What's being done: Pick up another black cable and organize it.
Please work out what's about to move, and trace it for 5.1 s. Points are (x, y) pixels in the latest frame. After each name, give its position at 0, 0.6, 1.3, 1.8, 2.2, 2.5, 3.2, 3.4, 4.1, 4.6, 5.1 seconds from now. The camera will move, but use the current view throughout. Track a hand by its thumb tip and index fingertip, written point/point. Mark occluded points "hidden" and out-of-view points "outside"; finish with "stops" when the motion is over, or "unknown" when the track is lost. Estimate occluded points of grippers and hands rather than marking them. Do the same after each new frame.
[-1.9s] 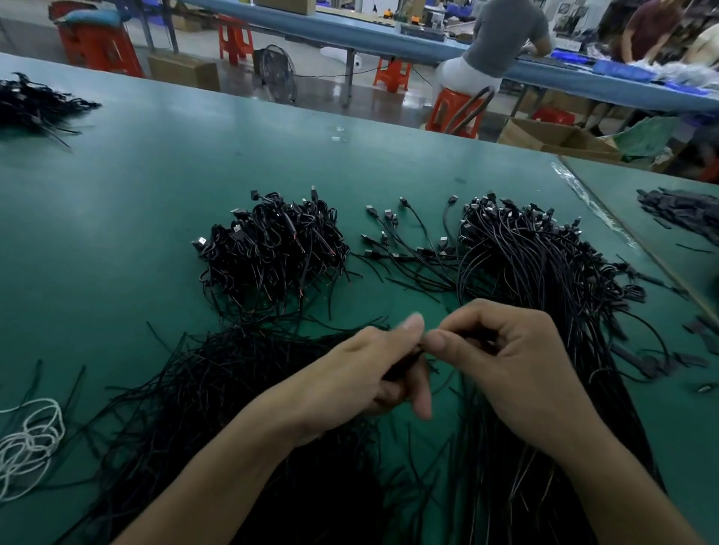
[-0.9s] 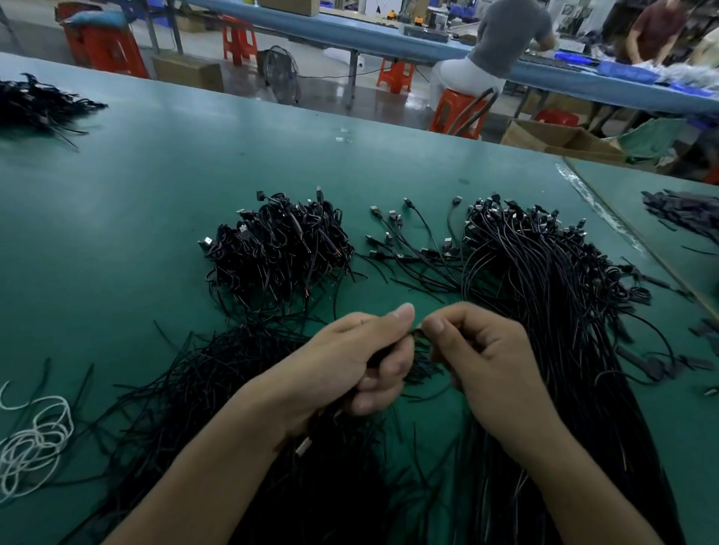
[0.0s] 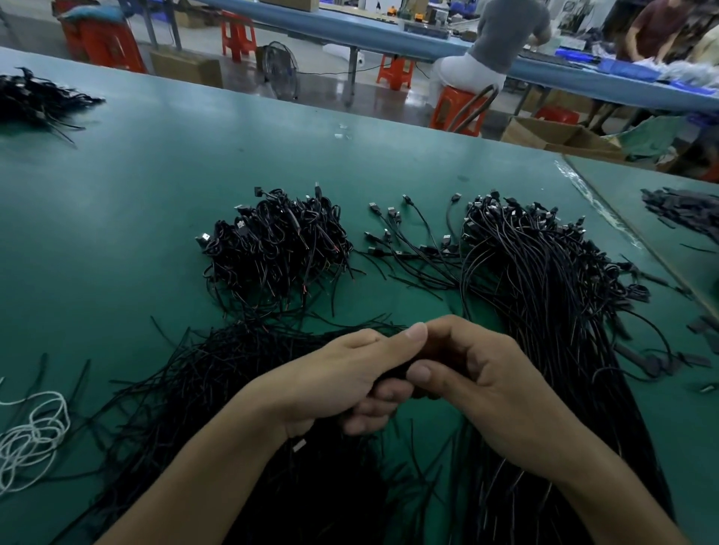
black USB cable: (395, 372) (387, 372) (337, 333) (349, 306) (387, 339) (377, 327) (367, 319) (374, 317) (385, 371) (391, 392) (400, 355)
black twist tie: hidden hidden hidden hidden (401, 327) (391, 316) (388, 319) (385, 329) hidden hidden hidden
left hand: (434, 322)/(403, 387) (410, 300)/(434, 368) (320, 251)/(337, 317) (341, 256)/(362, 327) (388, 307)/(400, 328) (377, 270)/(425, 272) (360, 273)/(420, 291) (367, 271)/(421, 299) (406, 304)/(389, 376) (420, 425)/(408, 421) (410, 363)/(430, 369)
right hand: (410, 365)/(399, 344) (400, 356)/(391, 349) (408, 367)/(411, 359) (406, 369)/(408, 371) (396, 317)/(384, 313) (400, 311)/(384, 292) (395, 322)/(396, 321) (393, 330)/(379, 331) (394, 369)/(394, 373) (396, 389)/(389, 392) (404, 348)/(406, 346)

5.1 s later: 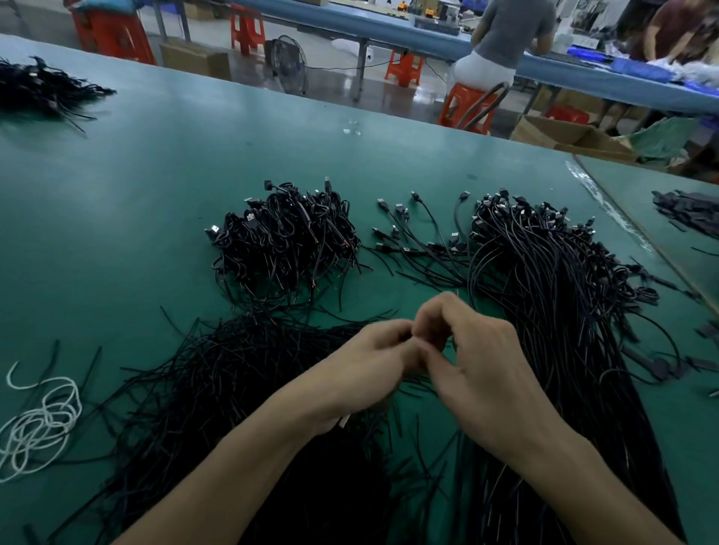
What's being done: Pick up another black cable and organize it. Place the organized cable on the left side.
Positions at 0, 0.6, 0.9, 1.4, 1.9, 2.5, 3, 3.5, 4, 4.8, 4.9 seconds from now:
black USB cable: (408, 349) (419, 305) (409, 315) (415, 308) (414, 335) (417, 320) (418, 315) (258, 197) hidden hidden hidden
black USB cable: hidden hidden hidden hidden hidden hidden hidden hidden (475, 294) (411, 297) (407, 318)
black twist tie: hidden (422, 316) (413, 329) (423, 320) (419, 342) (424, 327) (421, 336) hidden hidden hidden hidden
left hand: (418, 357)/(438, 363) (403, 314)/(417, 274) (376, 280)/(406, 284) (435, 331)/(430, 339) (387, 278)/(400, 302) (399, 275)/(451, 350) (417, 338)/(422, 331) (265, 199)/(262, 230) (337, 248)/(345, 229) (386, 289)/(362, 322) (397, 287)/(361, 324)
right hand: (412, 341)/(415, 339) (429, 321)/(450, 320) (418, 333)/(446, 331) (421, 314)/(447, 319) (416, 342)/(442, 342) (425, 327)/(447, 330) (427, 332)/(440, 329) (471, 335)/(481, 327) (473, 297)/(461, 306) (429, 346)/(430, 297) (424, 328)/(408, 319)

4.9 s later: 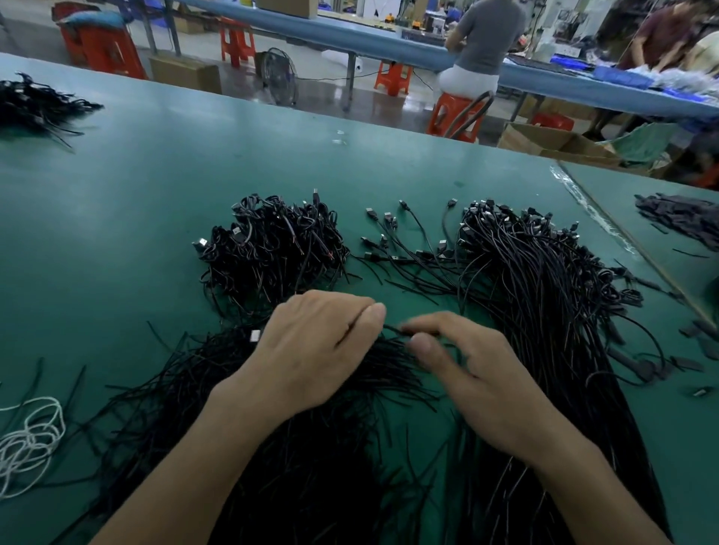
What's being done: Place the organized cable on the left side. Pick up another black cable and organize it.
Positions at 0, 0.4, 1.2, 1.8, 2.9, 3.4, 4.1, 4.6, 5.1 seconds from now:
black USB cable: (392, 329) (373, 359) (371, 332) (394, 363) (381, 387) (394, 387) (340, 309) (343, 312) (344, 314)
left hand: (380, 299)/(347, 336) (409, 303)/(393, 385) (399, 286)/(374, 354) (404, 311)/(408, 391) (417, 325)/(375, 389) (395, 315)/(436, 348) (337, 268)/(348, 335) (340, 270)/(361, 336) (343, 273)/(365, 334)
right hand: (408, 339)/(394, 330) (412, 311)/(402, 346) (409, 310)/(395, 337) (395, 350)/(408, 355) (400, 358)/(417, 356) (387, 339)/(395, 336) (414, 384)/(418, 387) (420, 381)/(423, 386) (433, 379)/(425, 367)

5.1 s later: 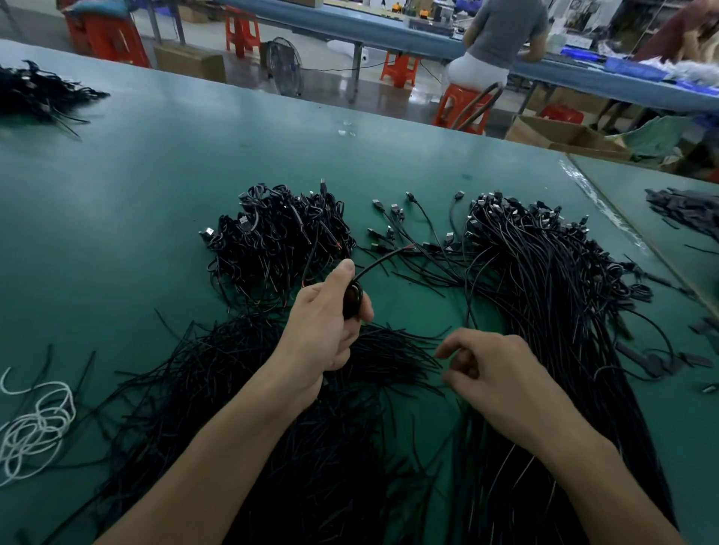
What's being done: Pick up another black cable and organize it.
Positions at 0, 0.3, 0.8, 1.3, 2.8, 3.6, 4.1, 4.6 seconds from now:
black USB cable: (352, 301) (384, 337) (384, 318) (382, 368) (391, 388) (395, 324) (415, 301) (412, 360)
black twist tie: hidden (463, 320) (356, 312) (365, 324) hidden (411, 318) (420, 313) hidden
left hand: (351, 260)/(373, 321) (402, 303)/(404, 344) (381, 264)/(421, 327) (406, 323)/(391, 372) (411, 419)/(422, 403) (403, 322)/(432, 302) (414, 318)/(423, 295) (440, 335)/(432, 328)
right hand: (440, 368)/(432, 357) (458, 299)/(470, 293) (395, 340)/(397, 339) (396, 346)/(383, 347) (393, 385)/(388, 384) (419, 316)/(412, 326) (424, 311)/(415, 326) (426, 331)/(414, 342)

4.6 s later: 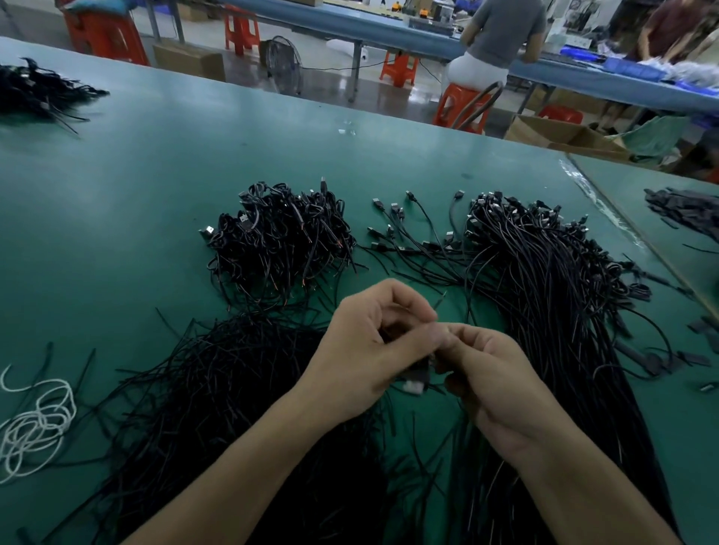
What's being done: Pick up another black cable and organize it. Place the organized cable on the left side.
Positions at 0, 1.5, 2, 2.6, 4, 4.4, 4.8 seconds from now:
black USB cable: (413, 357) (408, 316) (376, 264) hidden hidden hidden hidden
black USB cable: hidden hidden hidden (453, 295) (424, 315) (365, 338) (371, 328)
left hand: (442, 332)/(434, 326) (432, 331)/(433, 323) (394, 285)/(386, 267) (340, 204)/(332, 160) (424, 291)/(402, 375) (366, 257)/(395, 278) (323, 232)/(363, 226)
right hand: (427, 329)/(416, 340) (412, 342)/(389, 350) (446, 321)/(436, 331) (463, 305)/(445, 307) (436, 300)/(423, 324) (390, 363)/(387, 389) (423, 339)/(417, 371)

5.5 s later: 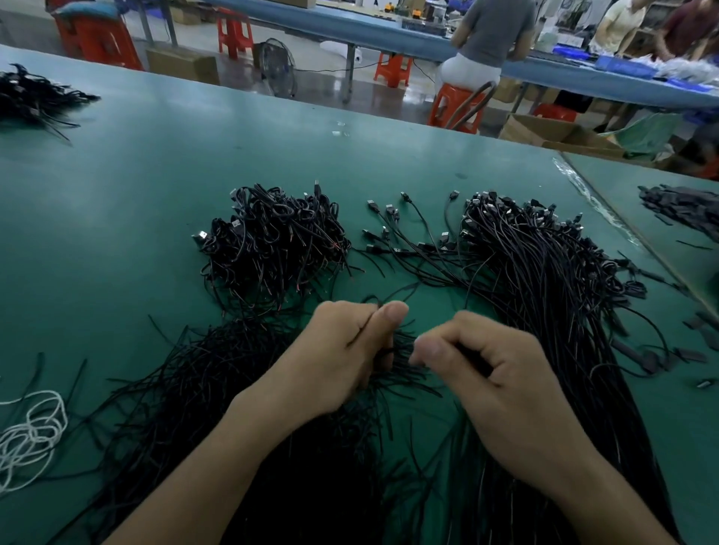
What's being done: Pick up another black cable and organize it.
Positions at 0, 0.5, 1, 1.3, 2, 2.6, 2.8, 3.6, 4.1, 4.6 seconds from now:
black USB cable: (397, 348) (372, 336) (384, 356) (356, 335) (403, 374) (380, 328) (343, 313) (349, 308) (337, 299) (345, 303)
left hand: (403, 298)/(383, 362) (367, 262)/(421, 275) (416, 297)/(409, 383) (352, 251)/(391, 289) (423, 314)/(381, 379) (378, 279)/(389, 355) (334, 261)/(342, 331) (346, 264)/(357, 331) (330, 261)/(336, 330) (337, 263)/(354, 327)
right hand: (415, 339)/(409, 364) (376, 374)/(382, 411) (408, 314)/(415, 329) (373, 361)/(372, 398) (411, 341)/(412, 340) (424, 287)/(411, 300) (408, 385)/(415, 378) (424, 376)/(407, 362) (425, 388)/(421, 394) (431, 384)/(423, 389)

